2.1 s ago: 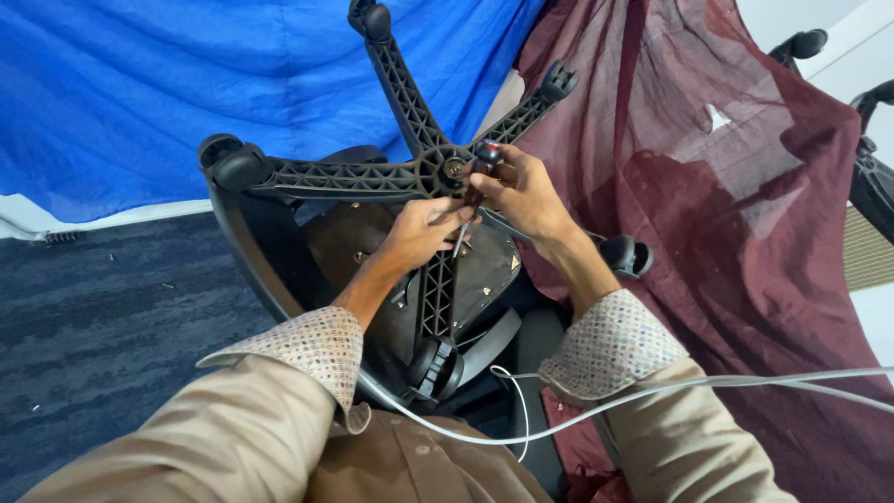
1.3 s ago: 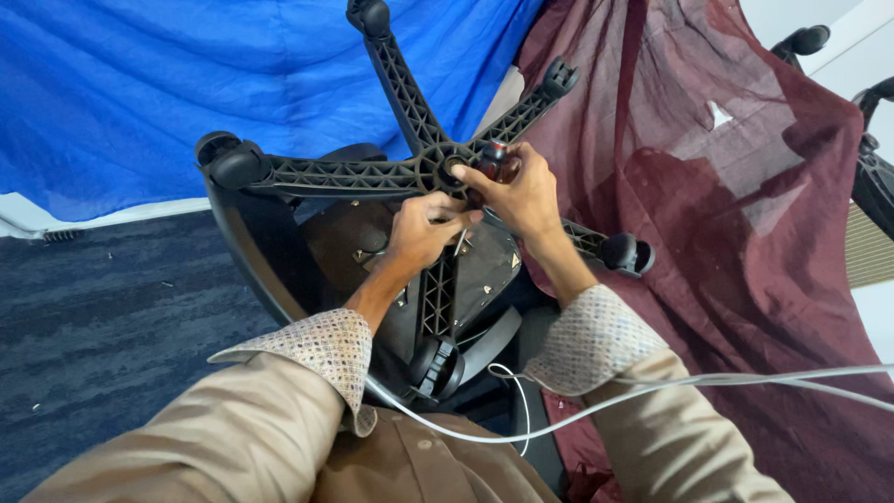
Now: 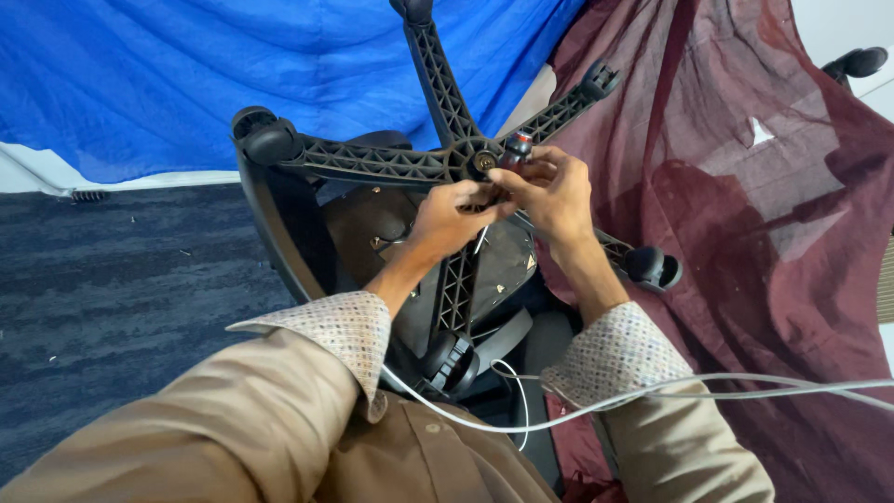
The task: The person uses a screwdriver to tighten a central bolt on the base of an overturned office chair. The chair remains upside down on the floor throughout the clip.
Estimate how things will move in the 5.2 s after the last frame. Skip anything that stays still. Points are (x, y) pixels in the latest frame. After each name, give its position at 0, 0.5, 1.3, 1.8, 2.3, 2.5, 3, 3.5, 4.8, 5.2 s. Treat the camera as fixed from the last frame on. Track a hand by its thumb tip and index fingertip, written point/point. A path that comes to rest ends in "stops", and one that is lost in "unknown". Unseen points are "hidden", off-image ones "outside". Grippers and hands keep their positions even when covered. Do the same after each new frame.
screwdriver with red and black handle: (503, 182) (504, 183) (502, 182) (499, 180) (500, 178) (501, 183) (502, 180) (501, 182) (516, 187) (549, 162)
left hand: (506, 207)/(497, 194) (511, 211)/(502, 198) (504, 205)/(509, 201) (503, 211)/(508, 197) (505, 202)/(507, 192) (502, 207)/(492, 193) (502, 208)/(490, 197) (502, 208)/(489, 195) (479, 197)/(473, 187) (466, 242)/(465, 199)
right hand: (498, 176)/(515, 160) (495, 178)/(525, 159) (499, 162)/(511, 137) (494, 164)/(503, 147) (493, 167)/(503, 144) (490, 168)/(532, 156) (489, 163)/(533, 155) (491, 170)/(534, 154) (509, 154)/(531, 153) (550, 123)/(565, 126)

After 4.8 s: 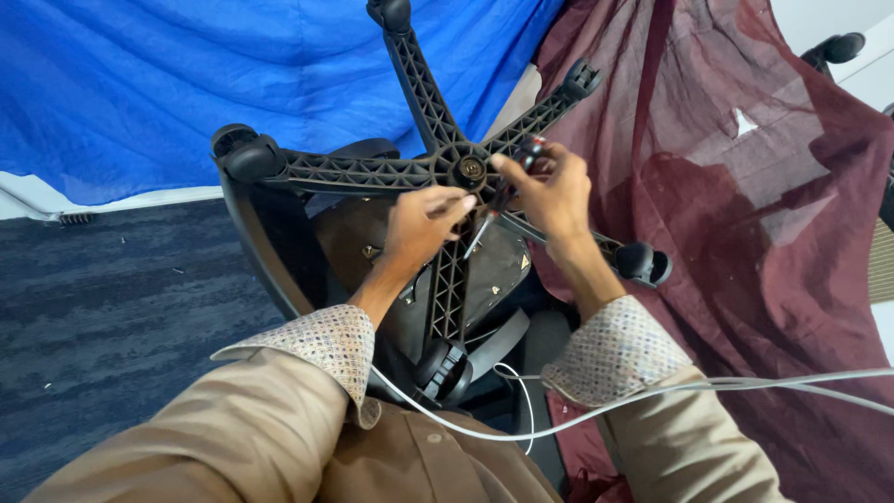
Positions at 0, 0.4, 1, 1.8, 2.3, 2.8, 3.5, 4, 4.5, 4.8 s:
screwdriver with red and black handle: (506, 191) (537, 165) (511, 174) (490, 189) (488, 188) (491, 186) (486, 184) (488, 190) (485, 190) (483, 182)
left hand: (470, 203)/(465, 192) (460, 247)/(458, 205) (457, 238)/(456, 215) (497, 213)/(492, 200) (498, 226)/(489, 205) (492, 211)/(497, 193) (484, 205)/(478, 198) (489, 211)/(480, 201) (488, 209)/(480, 201) (473, 198)/(483, 206)
right hand: (497, 159)/(520, 157) (535, 127)/(551, 129) (503, 142)/(523, 134) (480, 174)/(512, 159) (477, 173)/(510, 156) (486, 158)/(490, 143) (489, 163)/(507, 145) (482, 172)/(496, 162) (479, 175)/(496, 167) (485, 173)/(491, 149)

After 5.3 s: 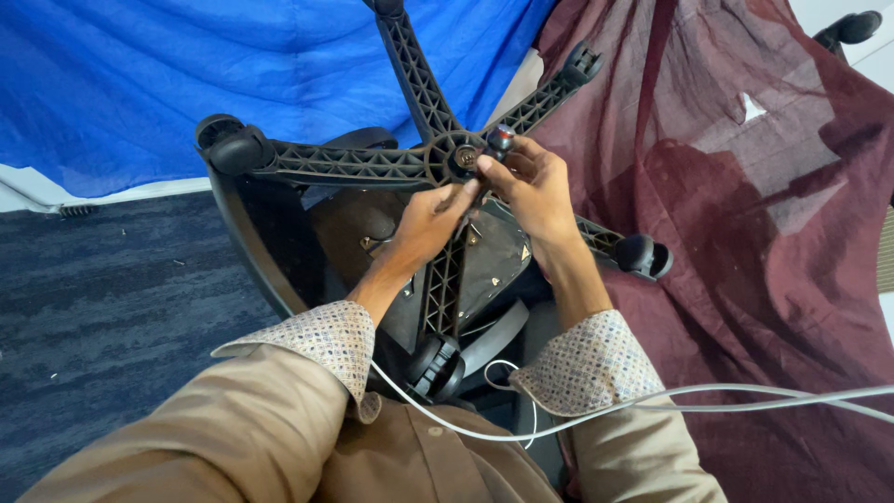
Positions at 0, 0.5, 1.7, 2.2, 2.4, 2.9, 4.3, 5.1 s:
left hand: (475, 191)/(486, 195) (478, 195)/(485, 186) (482, 204)/(478, 198) (478, 197)/(473, 195) (475, 192)/(483, 197) (485, 206)/(484, 199) (486, 213)/(487, 202) (488, 219)/(480, 201)
right hand: (482, 158)/(486, 141) (486, 155)/(489, 135) (471, 170)/(495, 151) (475, 158)/(496, 153) (484, 152)/(486, 138) (477, 155)/(481, 144) (489, 181)/(506, 178) (485, 181)/(495, 161)

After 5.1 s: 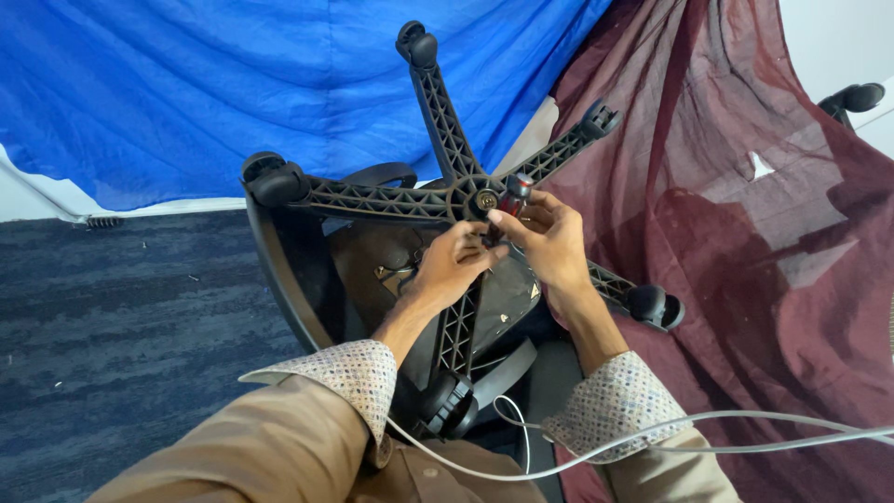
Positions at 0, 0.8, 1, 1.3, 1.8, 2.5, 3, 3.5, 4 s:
screwdriver with red and black handle: (503, 217) (506, 221) (504, 223) (501, 219) (495, 222) (504, 217) (497, 214) (496, 216) (517, 202)
left hand: (499, 252)/(491, 234) (487, 243)/(488, 247) (500, 253)/(490, 239) (491, 239)/(495, 242) (487, 229)/(499, 242) (499, 245)/(491, 227) (496, 238)/(485, 223) (495, 249)/(481, 232) (469, 245)/(467, 227)
right hand: (499, 217)/(508, 199) (509, 209)/(510, 188) (493, 212)/(502, 202) (506, 214)/(506, 187) (506, 216)/(507, 183) (494, 208)/(510, 193) (490, 203)/(509, 190) (483, 209)/(503, 197) (520, 185)/(532, 162)

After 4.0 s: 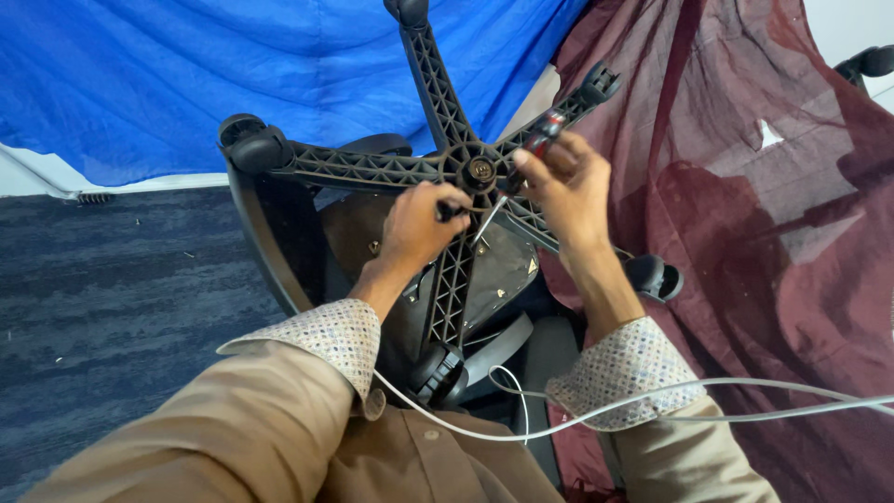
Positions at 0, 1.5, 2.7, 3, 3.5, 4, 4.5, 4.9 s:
screwdriver with red and black handle: (517, 175) (499, 189) (492, 180) (496, 180) (495, 175) (499, 174) stops
left hand: (467, 221)/(466, 202) (496, 215)/(502, 203) (493, 206)/(492, 195) (494, 207)/(492, 197) (499, 206)/(482, 190) (495, 199)/(495, 188) (492, 200)/(494, 196) (494, 204)/(498, 200)
right hand: (519, 156)/(533, 134) (496, 171)/(506, 142) (483, 172)/(499, 159) (482, 168)/(519, 160) (484, 168)/(499, 149) (494, 160)/(506, 132) (497, 171)/(503, 145) (507, 169)/(510, 137)

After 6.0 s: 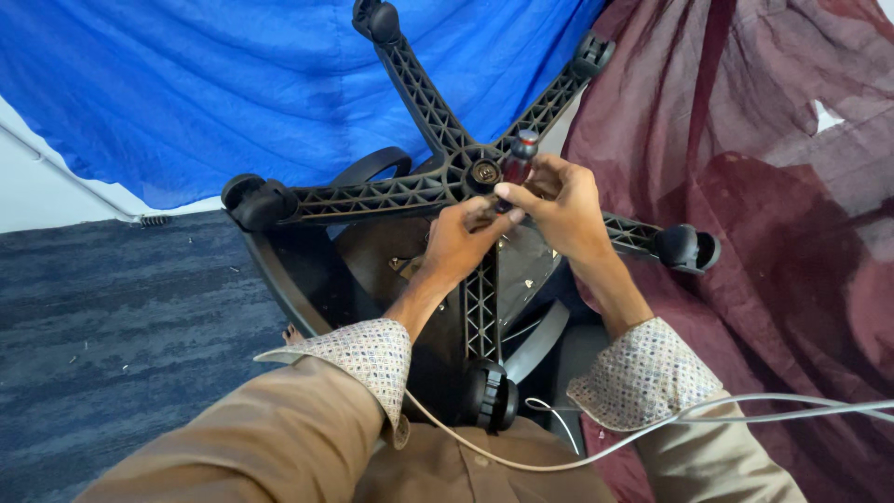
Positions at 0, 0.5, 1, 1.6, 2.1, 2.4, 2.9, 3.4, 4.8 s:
right hand: (499, 186)/(509, 163) (498, 186)/(507, 156) (497, 186)/(507, 164) (500, 191)/(520, 165) (499, 180)/(514, 173) (509, 165)/(508, 138) (506, 168)/(510, 135) (507, 164)/(511, 120) (509, 169)/(506, 135)

